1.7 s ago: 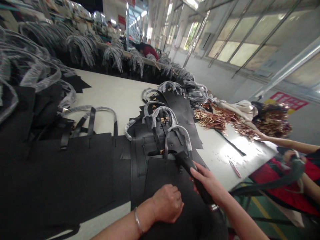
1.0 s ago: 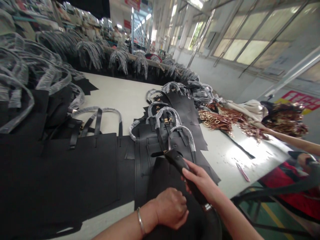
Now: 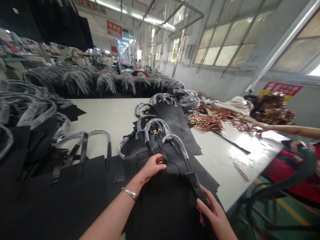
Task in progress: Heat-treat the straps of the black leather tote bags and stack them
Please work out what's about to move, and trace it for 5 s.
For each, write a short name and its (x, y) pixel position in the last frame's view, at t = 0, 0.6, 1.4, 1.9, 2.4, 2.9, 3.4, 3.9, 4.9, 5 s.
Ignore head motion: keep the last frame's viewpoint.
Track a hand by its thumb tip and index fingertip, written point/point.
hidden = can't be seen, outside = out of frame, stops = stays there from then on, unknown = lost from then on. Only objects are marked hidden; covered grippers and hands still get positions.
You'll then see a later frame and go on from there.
black handheld heat tool: (199, 195) (200, 194) (199, 193) (198, 192) (196, 191) (197, 190) (193, 187) (211, 189) (221, 186) (220, 185)
black leather tote panel with wrapped handle: (164, 205) (168, 200) (167, 205) (104, 209) (53, 207) stops
left hand: (167, 169)/(167, 161) (168, 165)/(169, 159) (168, 187)/(166, 173) (92, 168)/(93, 156) (168, 179)/(165, 163) (179, 223)/(179, 193) unknown

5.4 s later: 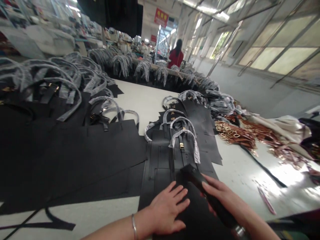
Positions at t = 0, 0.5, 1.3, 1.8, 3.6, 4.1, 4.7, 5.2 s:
black handheld heat tool: (206, 191) (174, 177) (176, 195) (173, 188) hidden (203, 212) (191, 214) (194, 220)
black leather tote panel with wrapped handle and gold clasp: (186, 210) (186, 210) (186, 210) (186, 210) (183, 183) (182, 218) (182, 224) (181, 235)
left hand: (187, 229)/(191, 201) (188, 227)/(189, 204) (170, 216)/(173, 210) (168, 217)/(171, 211) (180, 154)/(180, 158) (173, 180)/(173, 181) (175, 186)/(175, 187) (177, 204)/(181, 190)
right hand: (201, 181)/(196, 175) (168, 170)/(168, 162) (170, 189)/(168, 180) (164, 178)/(162, 177) unknown

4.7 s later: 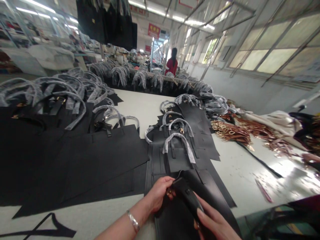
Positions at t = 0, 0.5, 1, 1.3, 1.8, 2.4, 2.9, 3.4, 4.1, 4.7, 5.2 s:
black handheld heat tool: (191, 202) (195, 207) (198, 203) (217, 230) outside outside outside outside (195, 216) (187, 225) (187, 221)
black leather tote panel with wrapped handle and gold clasp: (185, 213) (185, 224) (183, 225) (182, 232) outside outside outside outside outside outside outside
left hand: (176, 180)/(176, 182) (179, 196)/(182, 184) (177, 199)/(183, 192) (158, 185)/(156, 177) (160, 159)/(170, 165) (184, 207)/(186, 197) (165, 210)/(162, 190) (157, 203)/(162, 187) (159, 198)/(153, 177) (150, 189)/(146, 177) (148, 190)/(150, 180)
right hand: (196, 203)/(190, 191) (204, 217)/(197, 201) (202, 207)/(198, 191) (223, 236)/(218, 214) unknown

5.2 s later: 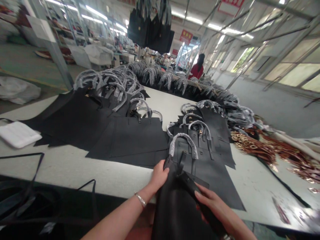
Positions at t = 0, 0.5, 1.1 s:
black handheld heat tool: (198, 197) (202, 192) (193, 190)
right hand: (192, 187)/(190, 179) (201, 188)/(200, 179) (189, 179)/(187, 173)

